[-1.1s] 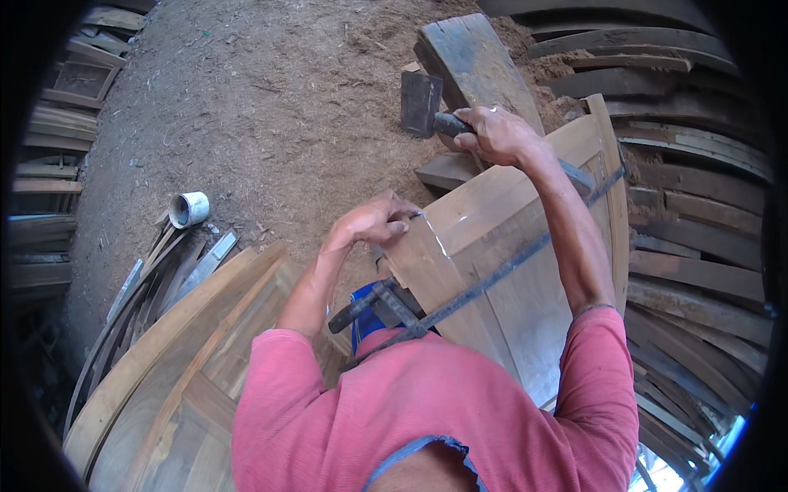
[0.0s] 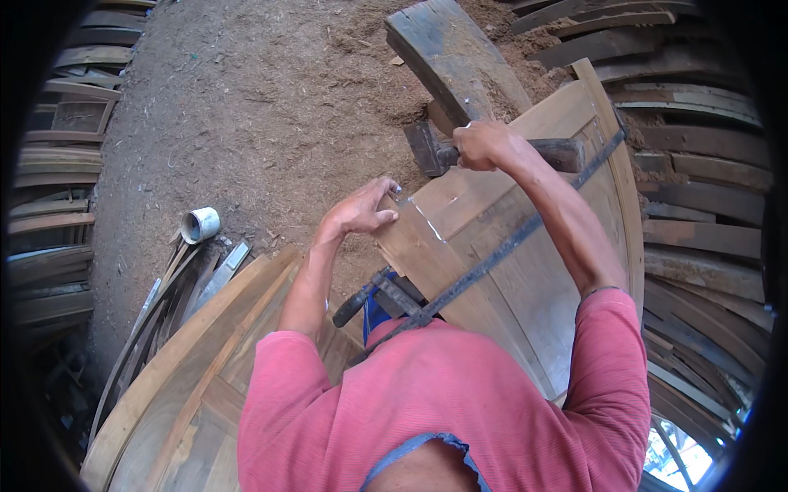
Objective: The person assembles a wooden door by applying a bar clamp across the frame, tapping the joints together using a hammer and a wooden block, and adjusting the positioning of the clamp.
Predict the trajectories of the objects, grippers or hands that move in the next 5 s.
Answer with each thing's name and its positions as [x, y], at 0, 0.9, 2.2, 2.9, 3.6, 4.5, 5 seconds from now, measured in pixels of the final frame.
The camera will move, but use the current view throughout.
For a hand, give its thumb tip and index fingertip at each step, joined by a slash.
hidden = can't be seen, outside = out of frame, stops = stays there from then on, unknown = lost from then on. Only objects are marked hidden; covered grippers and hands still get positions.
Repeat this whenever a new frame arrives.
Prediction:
dark square-headed hammer: [490, 150] [496, 152] [587, 71] [526, 227] [554, 287] [541, 295] [540, 291]
left hand: [392, 217]/[395, 188] [409, 211]/[403, 189] [419, 211]/[412, 198] [417, 187]/[408, 194] [397, 168]/[400, 174] [414, 182]/[413, 161] [426, 250]/[435, 231]
right hand: [470, 155]/[472, 152] [476, 164]/[481, 154] [587, 73]/[581, 67] [512, 229]/[511, 227] [546, 279]/[542, 279] [535, 280]/[532, 282] [536, 274]/[533, 274]

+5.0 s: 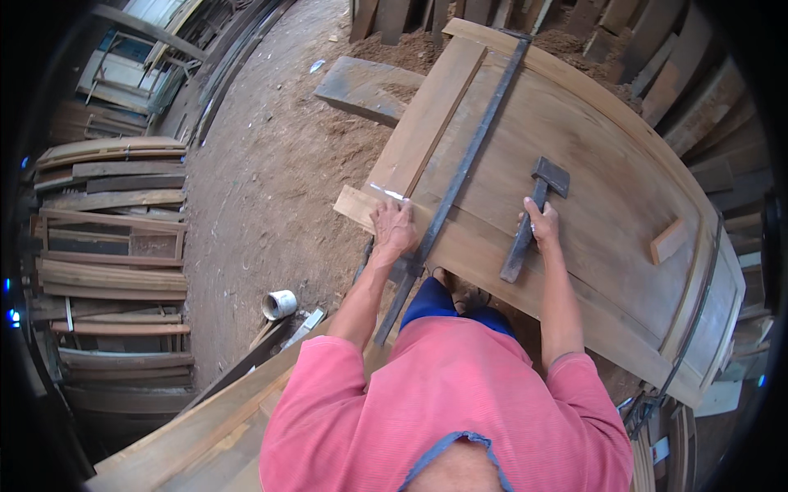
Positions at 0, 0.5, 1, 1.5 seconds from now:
left hand: [408, 221]/[410, 205] [358, 219]/[364, 225] [388, 229]/[393, 226] [379, 173]/[369, 161]
right hand: [526, 198]/[530, 204] [518, 215]/[540, 218] [519, 222]/[549, 226] [489, 239]/[528, 232]

